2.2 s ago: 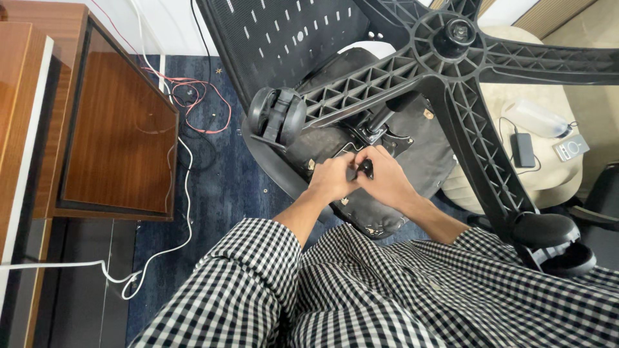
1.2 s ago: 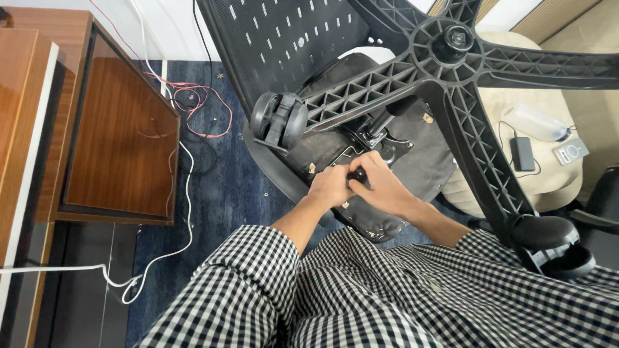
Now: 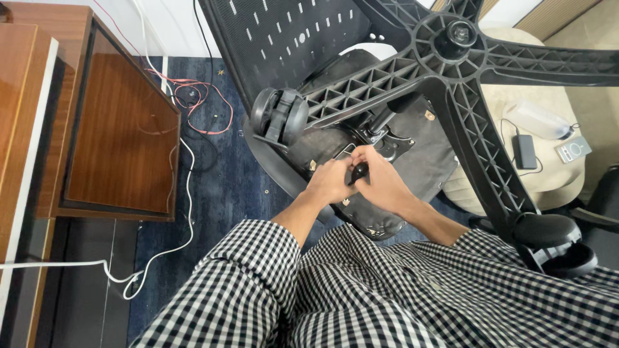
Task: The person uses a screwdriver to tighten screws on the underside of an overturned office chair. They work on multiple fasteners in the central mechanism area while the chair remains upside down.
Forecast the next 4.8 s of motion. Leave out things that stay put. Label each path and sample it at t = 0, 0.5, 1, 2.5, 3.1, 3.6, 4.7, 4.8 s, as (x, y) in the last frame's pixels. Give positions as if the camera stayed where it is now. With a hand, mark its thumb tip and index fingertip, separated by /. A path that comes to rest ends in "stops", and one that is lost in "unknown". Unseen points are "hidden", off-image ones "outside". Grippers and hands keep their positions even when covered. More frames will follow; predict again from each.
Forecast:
right hand: (358, 179)/(354, 156) (353, 176)/(352, 159) (352, 179)/(356, 164) (356, 176)/(361, 158) (357, 181)/(351, 166) (361, 182)/(354, 172) (357, 181)/(359, 163) (357, 185)/(356, 166)

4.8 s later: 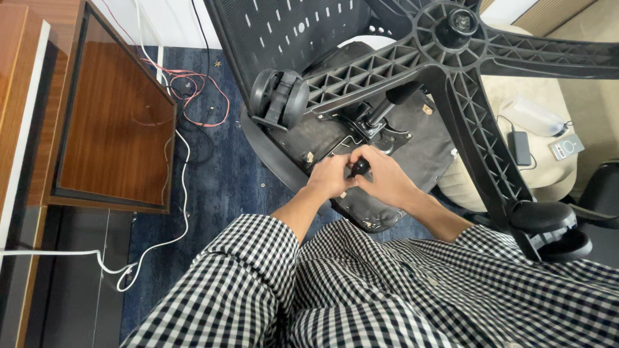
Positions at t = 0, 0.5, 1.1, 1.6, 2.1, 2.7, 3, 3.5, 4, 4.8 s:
black-handled screwdriver: (361, 166) (360, 165) (361, 168) (362, 163) (358, 166) (361, 162) (362, 166) (365, 164) (367, 162) (318, 156)
left hand: (358, 184)/(353, 162) (358, 181)/(353, 163) (357, 185)/(352, 164) (358, 182)/(351, 165) (358, 186)/(350, 167) (356, 180)/(352, 162) (357, 180)/(353, 161) (356, 179)/(355, 162) (360, 179)/(359, 157) (330, 147)/(323, 152)
right hand: (356, 178)/(355, 159) (358, 174)/(353, 157) (353, 178)/(356, 159) (356, 173)/(363, 154) (352, 177)/(358, 162) (356, 172)/(357, 156) (363, 175)/(353, 163) (358, 171)/(361, 156) (359, 168)/(362, 157) (362, 179)/(364, 175)

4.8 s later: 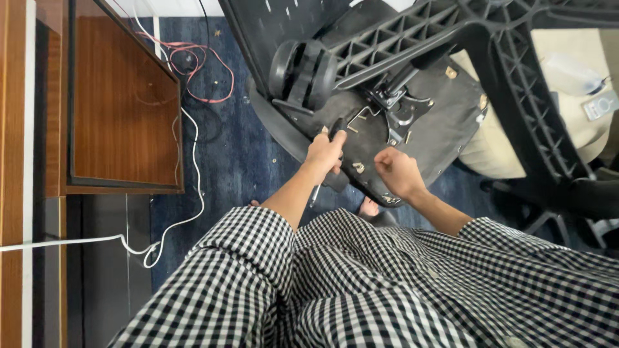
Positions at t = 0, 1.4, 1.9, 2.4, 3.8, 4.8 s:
black-handled screwdriver: (332, 143) (360, 149) (359, 149) (360, 146) (369, 171) (398, 156)
left hand: (344, 133)/(336, 138) (360, 160)/(355, 148) (356, 162)/(352, 156) (354, 160)/(351, 154) (366, 183)/(366, 170) (332, 169)/(336, 167)
right hand: (379, 165)/(380, 160) (364, 175)/(369, 164) (368, 175)/(377, 174) (374, 173)/(373, 165) (373, 166)/(371, 163) (414, 147)/(419, 147)

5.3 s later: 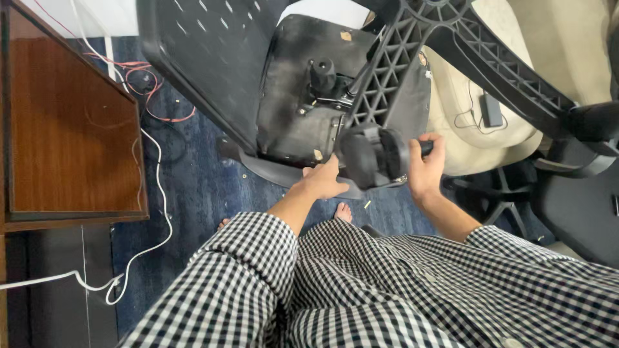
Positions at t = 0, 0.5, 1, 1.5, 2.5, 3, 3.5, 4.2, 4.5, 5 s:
black-handled screwdriver: (418, 148) (375, 151) (387, 156) (387, 157) (387, 160) (390, 160) (392, 158) (378, 157) (374, 151) (377, 151)
black office chair: (340, 87) (351, 88) (351, 87) (356, 91) (348, 88) stops
left hand: (347, 187)/(333, 155) (313, 194)/(315, 187) (375, 160)/(372, 164) (451, 145)/(452, 153) (367, 188)/(371, 158) (371, 188)/(377, 157) (371, 189)/(377, 157) (373, 167)/(373, 148) (373, 163)/(373, 141) (377, 160)/(381, 146)
right hand: (412, 142)/(422, 138) (387, 153)/(398, 139) (386, 157)/(393, 146) (383, 162)/(387, 149) (391, 164)/(395, 150) (391, 163)/(395, 150) (392, 162)/(397, 149) (377, 165)/(386, 148) (376, 159)/(383, 144) (378, 159)/(376, 141)

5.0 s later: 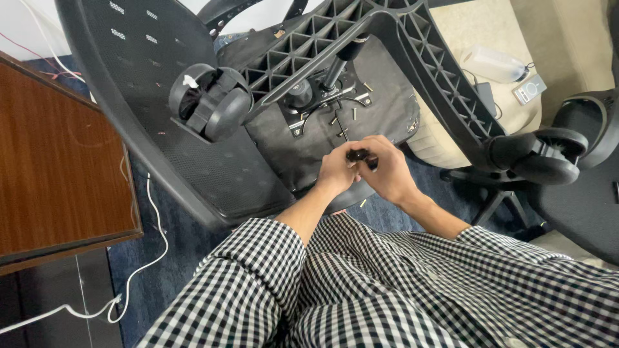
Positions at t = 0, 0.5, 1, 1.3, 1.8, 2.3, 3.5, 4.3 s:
left hand: (360, 164)/(362, 149) (356, 164)/(361, 154) (359, 164)/(358, 143) (356, 162)/(357, 142) (352, 164)/(355, 147) (356, 162)/(357, 148) (349, 157)/(351, 144) (350, 158)/(352, 147)

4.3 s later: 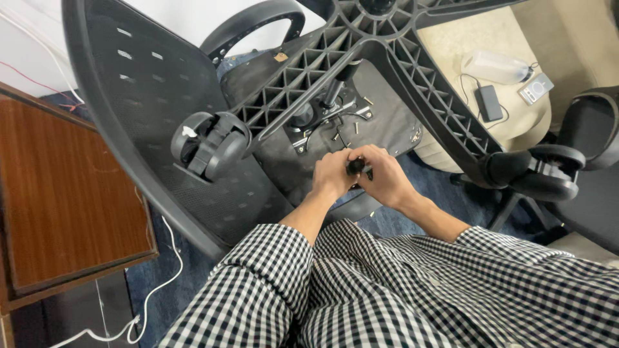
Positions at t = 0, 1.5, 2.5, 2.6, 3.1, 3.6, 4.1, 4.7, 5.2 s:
left hand: (354, 170)/(355, 158) (360, 178)/(359, 161) (362, 181)/(354, 153) (361, 181)/(350, 145) (362, 178)/(357, 162) (361, 178)/(356, 161) (356, 173)/(355, 159) stops
right hand: (357, 177)/(351, 157) (358, 179)/(367, 161) (362, 179)/(354, 162) (358, 182)/(354, 167) (359, 175)/(366, 156) (357, 174)/(364, 160) (353, 173)/(354, 158) stops

